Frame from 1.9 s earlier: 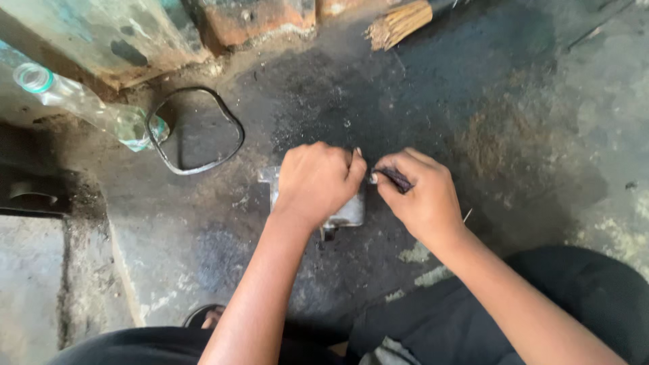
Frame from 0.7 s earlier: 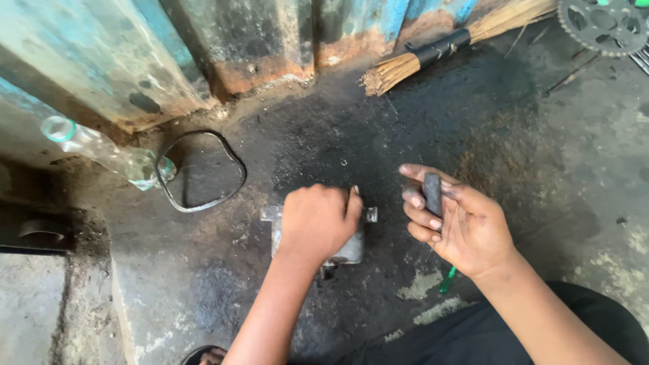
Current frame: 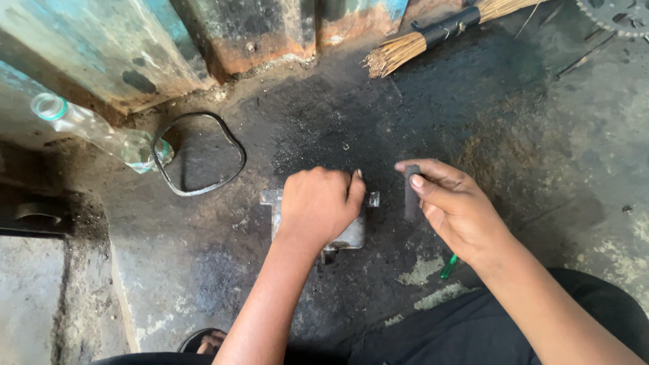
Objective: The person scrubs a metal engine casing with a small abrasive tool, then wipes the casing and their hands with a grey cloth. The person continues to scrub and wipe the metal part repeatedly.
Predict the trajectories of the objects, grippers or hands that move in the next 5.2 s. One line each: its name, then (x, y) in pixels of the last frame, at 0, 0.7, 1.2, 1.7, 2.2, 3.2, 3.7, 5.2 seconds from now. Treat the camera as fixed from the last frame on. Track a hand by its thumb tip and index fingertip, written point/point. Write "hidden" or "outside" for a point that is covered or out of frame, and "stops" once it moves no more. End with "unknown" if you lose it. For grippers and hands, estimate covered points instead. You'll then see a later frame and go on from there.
dark folded sandpaper strip: (412, 193) (385, 208) (391, 193) (384, 193) (385, 192) (385, 183) (386, 189) (378, 182)
left hand: (360, 175)/(342, 195) (361, 172)/(342, 193) (357, 166)/(339, 193) (355, 168)/(340, 194) (350, 161)/(338, 190) (353, 162)/(342, 192) (354, 165)/(342, 195) (355, 160)/(343, 190)
right hand: (416, 180)/(403, 168) (381, 220)/(390, 213) (382, 191)/(387, 188) (374, 188)/(375, 183) (380, 187)/(382, 188) (381, 178)/(383, 178) (380, 183)/(382, 182) (385, 189)/(394, 191)

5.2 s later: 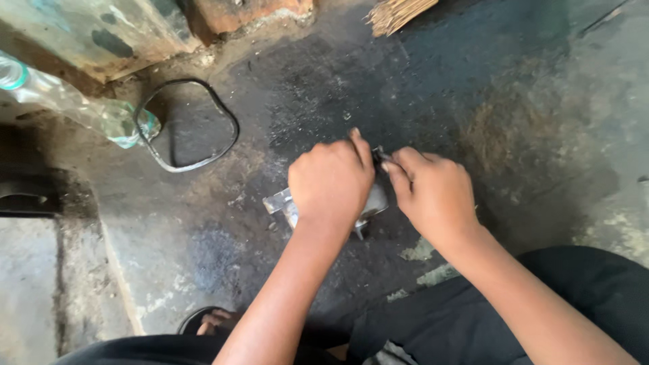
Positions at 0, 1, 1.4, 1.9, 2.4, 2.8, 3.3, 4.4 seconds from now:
silver metal engine casing: (333, 197) (333, 198) (336, 200) (336, 202) (340, 200) (342, 204) (347, 205) (329, 205)
dark folded sandpaper strip: (383, 159) (388, 143) (397, 168) (396, 140) (403, 168) (403, 155) (416, 176) (393, 191)
left hand: (359, 134)/(346, 167) (361, 137)/(350, 169) (362, 138)/(353, 170) (366, 143)/(356, 179) (369, 139)/(357, 173) (378, 146)/(365, 180) (377, 145)/(364, 179) (370, 146)/(351, 174)
right hand: (390, 166)/(401, 168) (380, 139)/(391, 145) (389, 161)/(396, 171) (386, 137)/(393, 146) (395, 166)/(402, 173) (398, 151)/(402, 162) (406, 168)/(404, 170) (389, 166)/(409, 181)

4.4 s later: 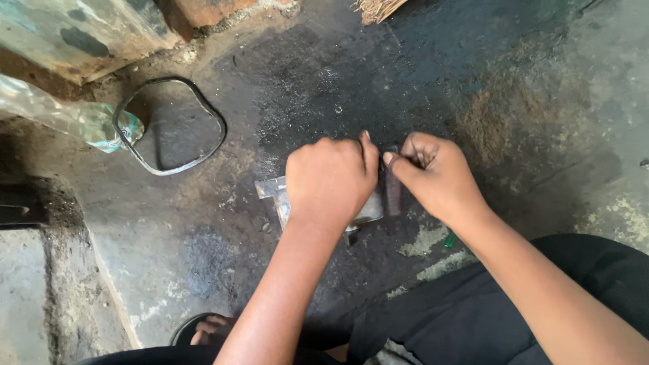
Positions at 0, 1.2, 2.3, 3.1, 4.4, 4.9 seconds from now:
dark folded sandpaper strip: (392, 182) (391, 175) (417, 164) (398, 178) (399, 179) (421, 159)
right hand: (388, 157)/(409, 172) (389, 150)/(408, 166) (419, 140)/(430, 156) (391, 158)/(402, 168) (392, 155)/(399, 168) (421, 137)/(421, 145)

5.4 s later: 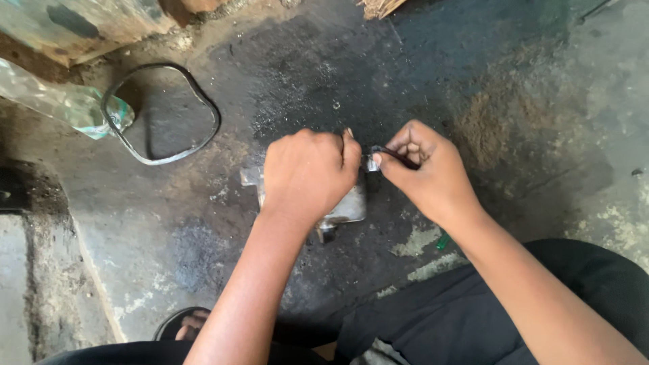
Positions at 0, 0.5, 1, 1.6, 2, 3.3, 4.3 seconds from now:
dark folded sandpaper strip: (396, 156) (402, 137) (388, 140) (388, 150) (382, 148) (402, 121) (382, 145)
left hand: (353, 135)/(332, 163) (352, 132)/(334, 159) (350, 131)/(332, 159) (351, 130)/(331, 160) (350, 131)/(328, 157) (345, 132)/(327, 160) (338, 131)/(323, 159)
right hand: (379, 159)/(392, 160) (392, 135)/(405, 137) (403, 152)/(417, 155) (404, 146)/(405, 157) (384, 146)/(392, 165) (419, 128)/(398, 132) (384, 149)/(405, 177)

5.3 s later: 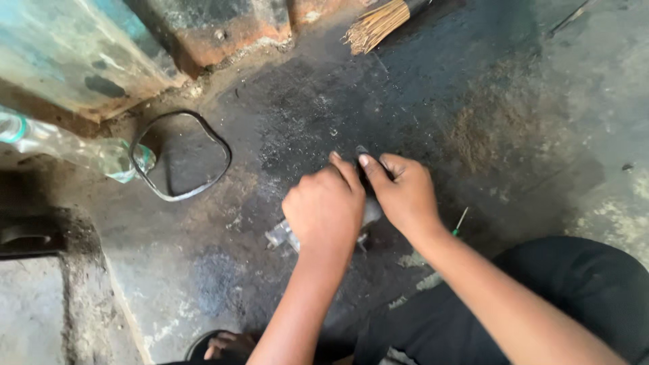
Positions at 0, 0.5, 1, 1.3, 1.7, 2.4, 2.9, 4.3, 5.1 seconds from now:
silver metal engine casing: (331, 218) (330, 216) (330, 220) (331, 214) (333, 218) (330, 214) (330, 216) (332, 310) (332, 310)
dark folded sandpaper strip: (373, 161) (381, 168) (374, 171) (373, 169) (375, 173) (379, 151) (373, 164) (423, 252) (423, 252)
grey cloth: (398, 358) (398, 358) (398, 358) (398, 358) (398, 358) (398, 358) (398, 358) hidden (469, 264)
left hand: (339, 155)/(338, 186) (336, 156)/(331, 187) (344, 161)/(338, 193) (340, 156)/(337, 188) (340, 156)/(337, 185) (336, 155)/(335, 184) (333, 160)/(330, 187) (116, 149)/(268, 67) (415, 355)/(451, 264)
right hand: (366, 158)/(390, 185) (385, 169)/(388, 195) (367, 163)/(382, 189) (369, 163)/(386, 189) (372, 164)/(393, 191) (382, 147)/(401, 176) (379, 165)/(389, 186) (406, 281)/(414, 248) (452, 258)/(476, 241)

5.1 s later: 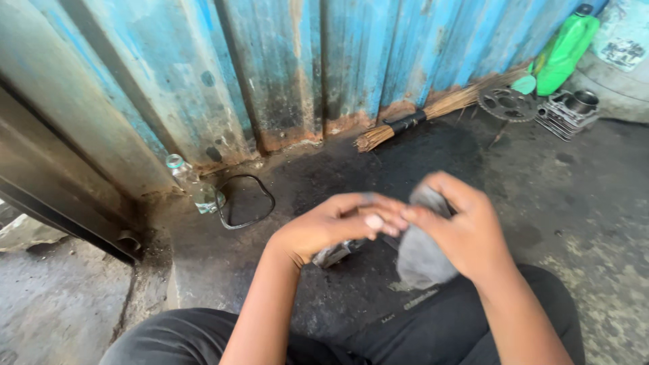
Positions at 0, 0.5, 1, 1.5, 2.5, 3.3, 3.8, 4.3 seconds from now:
grey cloth: (426, 243) (396, 255) (384, 282) (380, 270) (387, 257) (385, 263) (365, 254) (371, 262)
left hand: (380, 221)/(403, 210) (382, 237)/(366, 247) (335, 192)/(357, 196) (282, 182)/(436, 183) (268, 194)/(358, 129) (257, 181)/(342, 143) (281, 163)/(344, 119) (416, 185)/(429, 157)
right hand: (406, 213)/(418, 207) (407, 210)/(414, 209) (421, 253)/(399, 261) (402, 249)/(380, 231) (414, 241)/(362, 215) (396, 280)/(394, 251) (355, 237)/(358, 215) (374, 199)/(367, 181)

